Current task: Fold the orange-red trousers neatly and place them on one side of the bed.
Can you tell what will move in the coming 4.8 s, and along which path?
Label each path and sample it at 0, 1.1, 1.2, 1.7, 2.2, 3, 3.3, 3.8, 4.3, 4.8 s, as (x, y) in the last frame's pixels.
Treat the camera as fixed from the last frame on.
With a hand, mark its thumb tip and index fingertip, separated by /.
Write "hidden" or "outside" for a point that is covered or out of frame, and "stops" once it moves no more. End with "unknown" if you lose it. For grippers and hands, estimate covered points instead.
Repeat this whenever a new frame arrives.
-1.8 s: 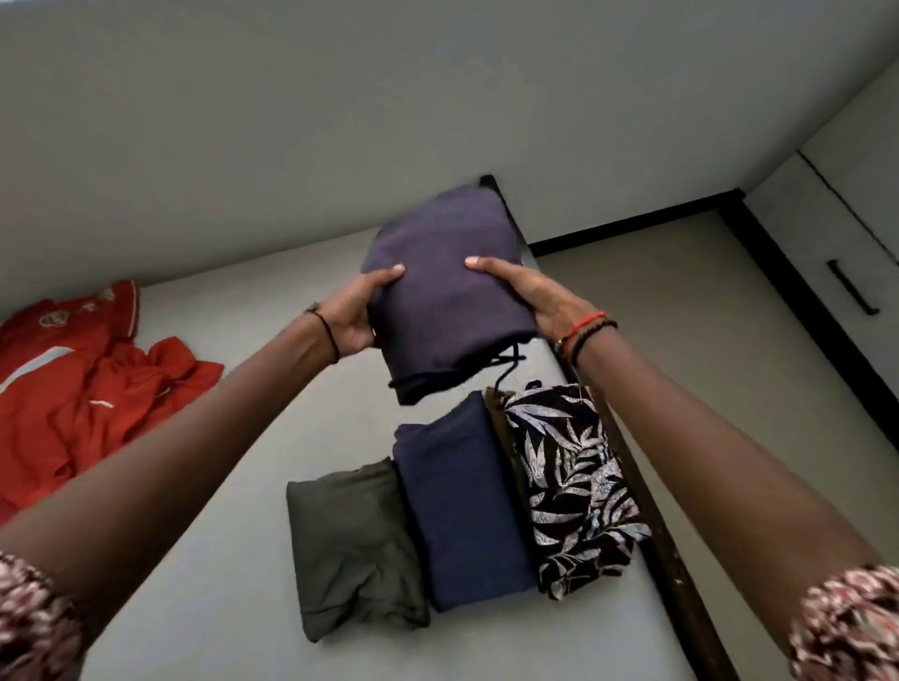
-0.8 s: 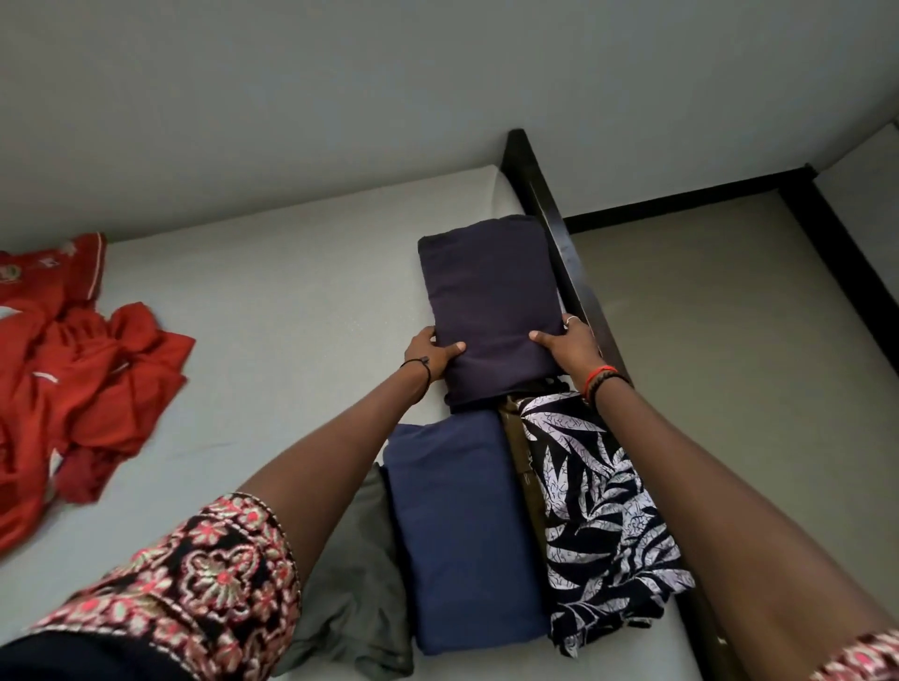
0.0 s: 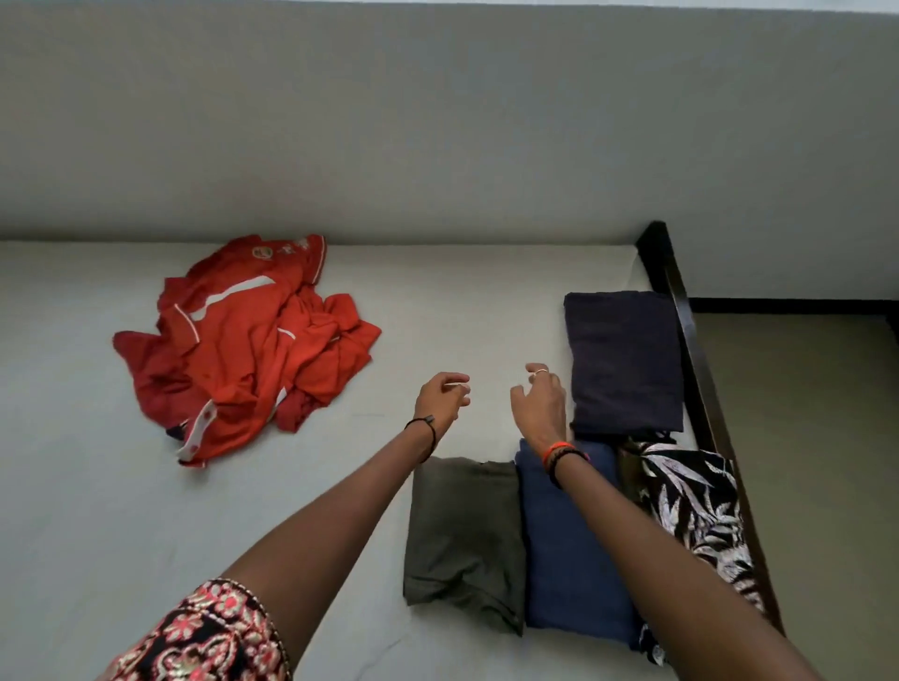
orange-red polo shirt with white trim: (260, 344) (253, 335) (236, 327) (94, 361) outside outside (328, 101) (268, 23) (273, 30) (245, 44)
left hand: (459, 388)/(469, 380) (109, 411)/(123, 415) (72, 397)/(87, 393) outside unknown
right hand: (521, 387)/(528, 368) (171, 420)/(171, 405) (155, 405)/(156, 391) outside unknown

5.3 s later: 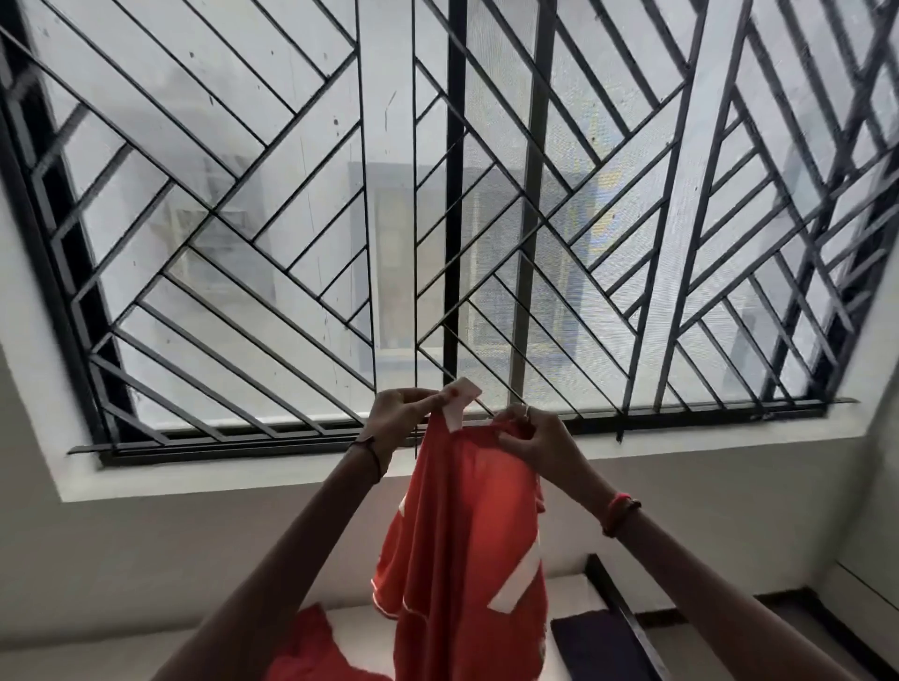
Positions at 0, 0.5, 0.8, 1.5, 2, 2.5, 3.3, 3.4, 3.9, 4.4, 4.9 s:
orange-red polo shirt with white trim: (466, 548) (495, 549) (493, 544) (476, 535) (479, 538) (461, 555) (467, 637) (467, 636) (477, 641) (475, 616) (456, 601)
left hand: (452, 390)/(452, 396) (463, 395)/(464, 398) (465, 396)/(469, 399) (486, 396)/(471, 403) (466, 393)/(463, 394) (459, 407)/(465, 417) (448, 492)/(453, 482) (450, 497)/(456, 488) (469, 472)/(468, 448) (481, 481)/(484, 483) (462, 452)/(457, 454)
right hand: (489, 438)/(490, 426) (472, 399)/(466, 387) (482, 398)/(470, 384) (492, 396)/(475, 389) (479, 401)/(471, 391) (473, 410)/(488, 417) (468, 470)/(452, 506) (461, 496)/(452, 513) (472, 485)/(465, 493) (481, 473)/(486, 479) (503, 494)/(493, 489)

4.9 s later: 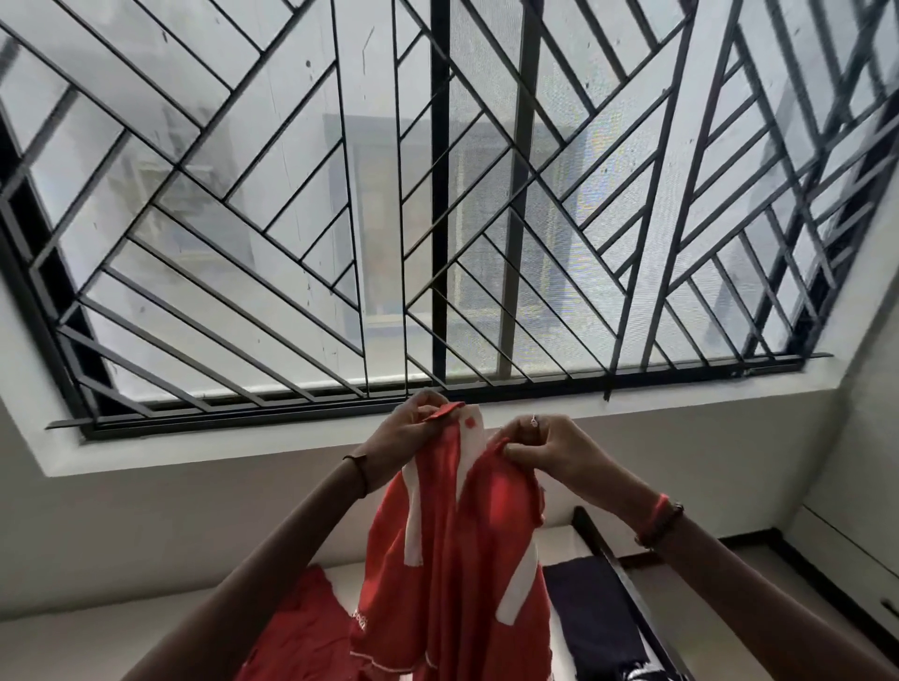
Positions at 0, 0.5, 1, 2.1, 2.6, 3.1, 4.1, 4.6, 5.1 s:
orange-red polo shirt with white trim: (457, 559) (469, 548) (478, 545) (466, 569) (469, 574) (469, 575) (450, 595) (440, 602) (459, 594)
left hand: (458, 414)/(453, 416) (477, 399)/(469, 399) (488, 398)/(479, 399) (486, 414)/(463, 404) (494, 426)/(485, 410) (489, 436)/(489, 427) (497, 430)/(503, 417) (425, 462)/(445, 456) (459, 459)/(463, 450)
right hand: (500, 454)/(490, 450) (496, 417)/(488, 407) (501, 413)/(490, 406) (494, 419)/(486, 413) (500, 417)/(492, 415) (500, 428)/(493, 411) (468, 450)/(458, 455) (471, 432)/(462, 491) (461, 458)/(456, 442)

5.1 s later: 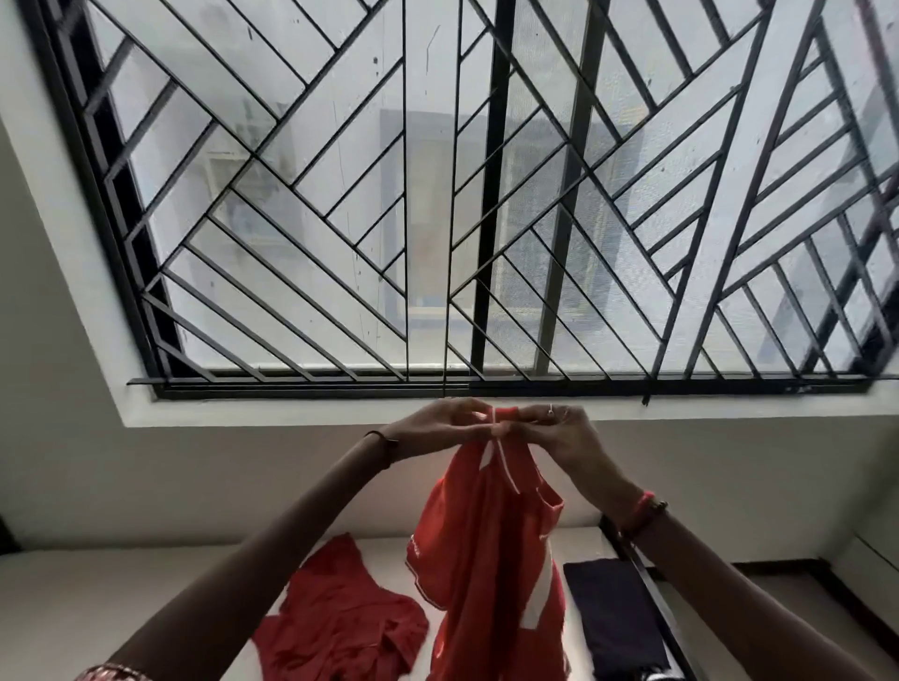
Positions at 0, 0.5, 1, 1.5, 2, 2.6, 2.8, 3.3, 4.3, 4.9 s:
orange-red polo shirt with white trim: (492, 555) (465, 549) (470, 524) (491, 523) (476, 546) (493, 545) (506, 538) (487, 471) (481, 413) (435, 466)
left hand: (499, 433)/(502, 426) (485, 413)/(482, 405) (425, 385)/(436, 369) (444, 389)/(434, 392) (496, 410)/(489, 398) (480, 386)/(492, 372) (498, 372)/(490, 381) (480, 267)/(482, 265) (491, 216)/(473, 246) (337, 325)/(357, 320)
right hand: (501, 432)/(497, 417) (542, 507)/(518, 486) (559, 429)/(546, 393) (533, 392)/(547, 383) (491, 381)/(498, 393) (501, 377)/(502, 375) (510, 362)/(515, 361) (565, 441)/(563, 414) (481, 485)/(498, 472) (603, 425)/(588, 418)

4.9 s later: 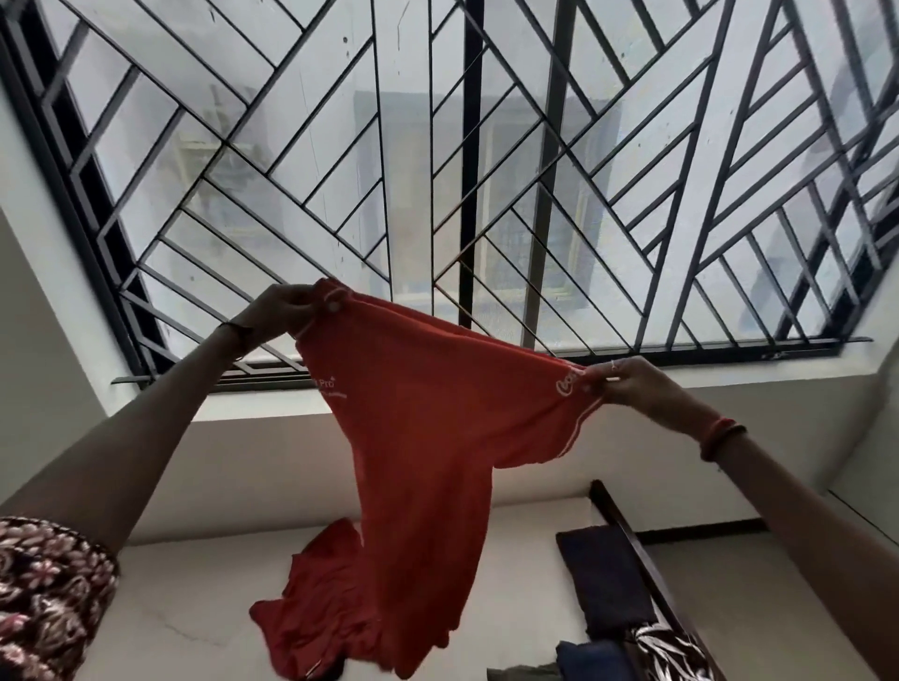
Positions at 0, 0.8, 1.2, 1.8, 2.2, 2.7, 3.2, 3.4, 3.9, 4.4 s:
orange-red polo shirt with white trim: (426, 442) (391, 541) (400, 564) outside (428, 526) (431, 619) outside outside outside outside
left hand: (322, 310)/(341, 304) (346, 429)/(354, 419) unknown
right hand: (585, 395)/(570, 389) (569, 506)/(554, 496) (580, 540)/(566, 522) (601, 546)/(599, 548) (592, 484)/(585, 477) (562, 650)/(554, 631) outside outside outside outside

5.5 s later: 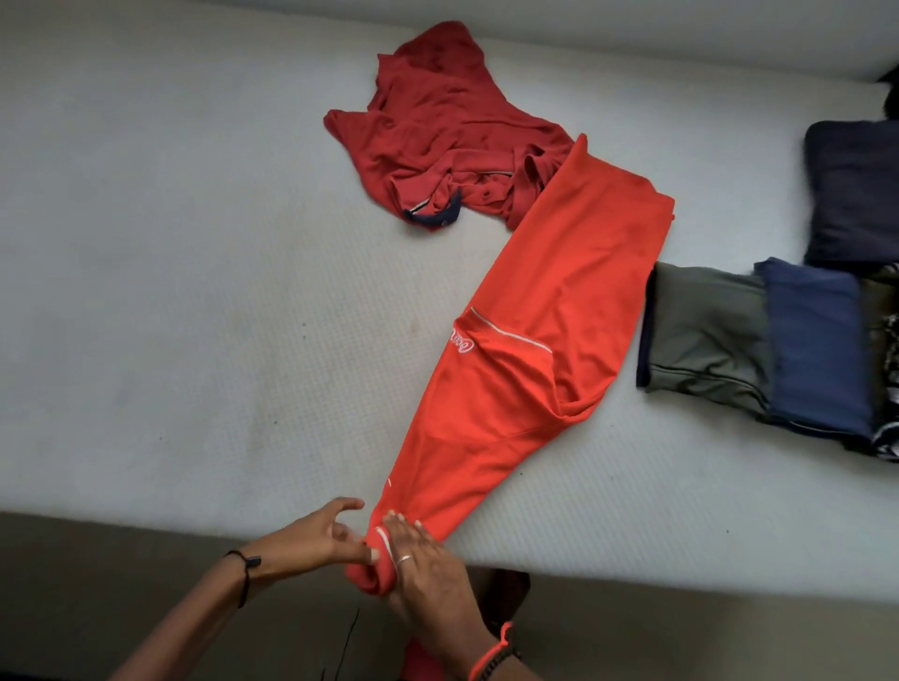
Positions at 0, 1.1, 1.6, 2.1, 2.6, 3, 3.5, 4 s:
orange-red polo shirt with white trim: (534, 344) (542, 364) (536, 359) (534, 375) (523, 443) (536, 430) (531, 415) (527, 413)
left hand: (380, 565)/(371, 505) (456, 471)/(449, 463) (405, 492)/(452, 462) (429, 514)/(462, 471) (492, 520)/(504, 504) (488, 456)/(491, 494) (464, 396)/(465, 407) (479, 358)/(474, 364)
right hand: (381, 568)/(377, 533) (484, 404)/(509, 400) (478, 547)/(480, 480) (484, 538)/(481, 489) (471, 674)/(480, 557) (525, 536)/(526, 552) (550, 395)/(548, 392) (550, 390)/(550, 388)

